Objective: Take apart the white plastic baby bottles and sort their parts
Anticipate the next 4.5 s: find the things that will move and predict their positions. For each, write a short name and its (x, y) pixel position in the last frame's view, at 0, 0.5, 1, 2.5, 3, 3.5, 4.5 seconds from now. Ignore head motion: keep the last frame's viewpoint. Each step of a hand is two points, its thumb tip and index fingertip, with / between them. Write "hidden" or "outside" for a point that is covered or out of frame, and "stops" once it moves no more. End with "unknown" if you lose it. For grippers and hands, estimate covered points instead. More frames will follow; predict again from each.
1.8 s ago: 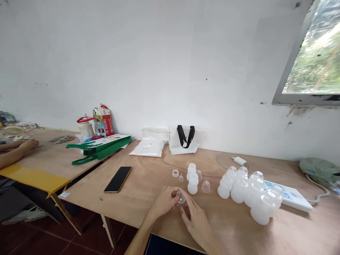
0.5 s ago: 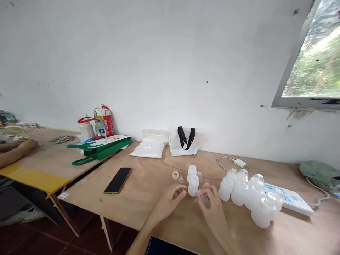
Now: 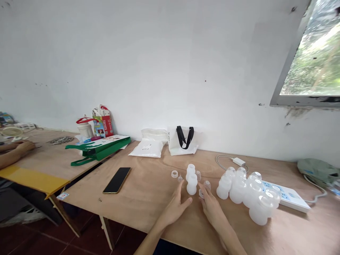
white plastic baby bottle: (192, 185) (187, 193) (179, 194) (182, 199) (184, 198) (184, 197) (185, 195)
screw ring with clear nipple fitted: (202, 194) (196, 195) (192, 192) (194, 200) (195, 197) (195, 194) (186, 186)
left hand: (190, 199)/(183, 180) (192, 199)/(191, 189) (187, 200)/(188, 193) (189, 205)/(187, 194) (192, 210)/(188, 191) unknown
right hand: (203, 199)/(196, 183) (197, 201)/(192, 189) (196, 194)/(195, 191) (197, 191)/(203, 211) (199, 191)/(204, 206) (198, 192)/(202, 203) (195, 203)/(190, 203)

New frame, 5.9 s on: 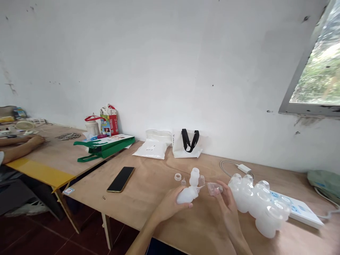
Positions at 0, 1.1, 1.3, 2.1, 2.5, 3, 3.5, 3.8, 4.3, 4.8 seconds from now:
white plastic baby bottle: (187, 196) (191, 206) (191, 204) (249, 215) stops
screw ring with clear nipple fitted: (195, 191) (199, 204) (200, 202) hidden hidden hidden hidden hidden hidden hidden
clear dome bottle cap: (214, 189) (204, 203) (207, 200) (257, 203) stops
left hand: (194, 207)/(192, 192) (197, 218)/(192, 202) (203, 217)/(197, 201) (204, 227)/(208, 217) (200, 223)/(204, 211) (194, 214)/(197, 204) (193, 210)/(195, 199) stops
right hand: (215, 191)/(214, 182) (199, 198)/(199, 206) (200, 200)/(200, 201) (248, 203)/(252, 202) (239, 198)/(241, 195) (201, 211)/(198, 210) (195, 211)/(189, 201) stops

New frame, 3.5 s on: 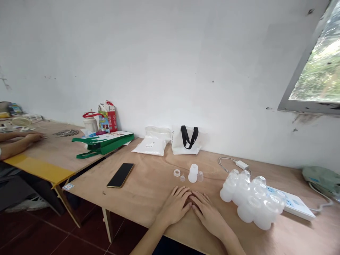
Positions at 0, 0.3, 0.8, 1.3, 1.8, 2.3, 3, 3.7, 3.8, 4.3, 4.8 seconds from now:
white plastic screw ring: (177, 173) (177, 173) (177, 173) (177, 173) (177, 173) (177, 173) (177, 173) hidden hidden hidden (172, 196)
clear silicone nipple: (182, 178) (182, 178) (182, 178) (182, 178) (182, 178) (182, 178) (182, 178) (183, 176) (183, 176) (184, 184) (185, 194)
left hand: (191, 204)/(194, 194) (191, 204)/(194, 194) (191, 204)/(193, 195) (191, 204)/(194, 195) (191, 204)/(194, 194) (191, 204)/(194, 194) (175, 192)/(176, 177) (186, 177)/(184, 175) (186, 177)/(183, 176) (184, 187)/(183, 186) (178, 205)/(179, 191)

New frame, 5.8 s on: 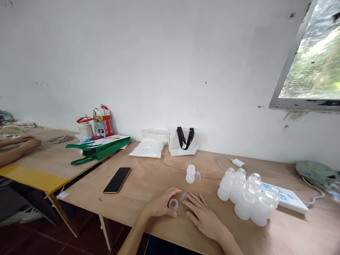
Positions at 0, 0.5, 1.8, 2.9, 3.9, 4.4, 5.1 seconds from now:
white plastic screw ring: (173, 205) (174, 198) (189, 204) (190, 205) (186, 194) (186, 196) (186, 193)
clear silicone nipple: (184, 198) (184, 196) (190, 204) (190, 205) (188, 196) (189, 198) (185, 194)
left hand: (177, 219)/(182, 192) (176, 206)/(176, 198) (193, 203)/(198, 203) (193, 200)/(197, 202) (186, 191)/(187, 194) (188, 193)/(188, 196) (187, 192)/(187, 193)
right hand: (187, 213)/(181, 201) (186, 215)/(181, 199) (192, 203)/(189, 200) (192, 204)/(187, 194) (197, 208)/(182, 197) (195, 210)/(183, 201) (195, 208)/(183, 198)

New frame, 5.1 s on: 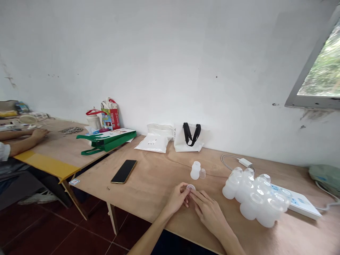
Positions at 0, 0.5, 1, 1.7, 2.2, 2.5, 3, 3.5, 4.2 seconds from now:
white plastic screw ring: (191, 188) (192, 190) (191, 192) (192, 187) (196, 193) (196, 196) (197, 196) (197, 198) (195, 193)
clear silicone nipple: (191, 190) (192, 191) (191, 193) (193, 188) (196, 193) (196, 196) (197, 196) (197, 199) (195, 194)
left hand: (192, 187)/(192, 189) (193, 189)/(193, 191) (193, 192)/(195, 191) (192, 187)/(193, 187) (195, 193)/(198, 189) (197, 195)/(198, 198) (197, 197)/(197, 198) (196, 201)/(198, 201) (196, 194)/(198, 194)
right hand: (199, 204)/(187, 193) (196, 205)/(191, 201) (195, 208)/(191, 204) (197, 201)/(191, 200) (198, 194)/(196, 193) (196, 195)/(197, 197) (197, 196)/(196, 197) (197, 198)/(198, 201) (197, 194)/(195, 195)

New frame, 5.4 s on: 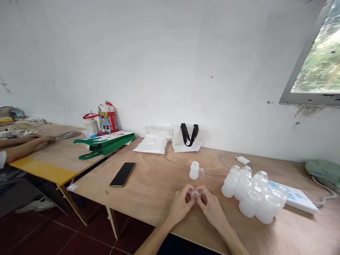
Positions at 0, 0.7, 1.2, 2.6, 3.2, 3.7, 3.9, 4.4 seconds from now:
white plastic screw ring: (195, 194) (196, 196) (196, 197) (206, 180) (205, 186) (200, 195) (199, 197) (201, 199)
clear silicone nipple: (195, 195) (196, 196) (196, 197) (207, 181) (207, 187) (203, 195) (203, 197) hidden
white plastic baby bottle: (194, 171) (194, 171) (194, 171) (194, 169) (194, 189) (187, 199) (185, 200) (188, 198)
left hand: (197, 196)/(196, 196) (197, 196)/(197, 197) (196, 198)/(196, 199) (200, 175)/(193, 163) (201, 196)/(199, 186) (192, 194)/(192, 200) (191, 194)/(191, 202) (198, 205)/(193, 196)
right hand: (196, 196)/(195, 197) (197, 196)/(197, 199) (196, 197)/(196, 200) (207, 183)/(207, 172) (207, 186)/(202, 179) (201, 200)/(197, 193) (203, 201)/(197, 195) (203, 188)/(210, 209)

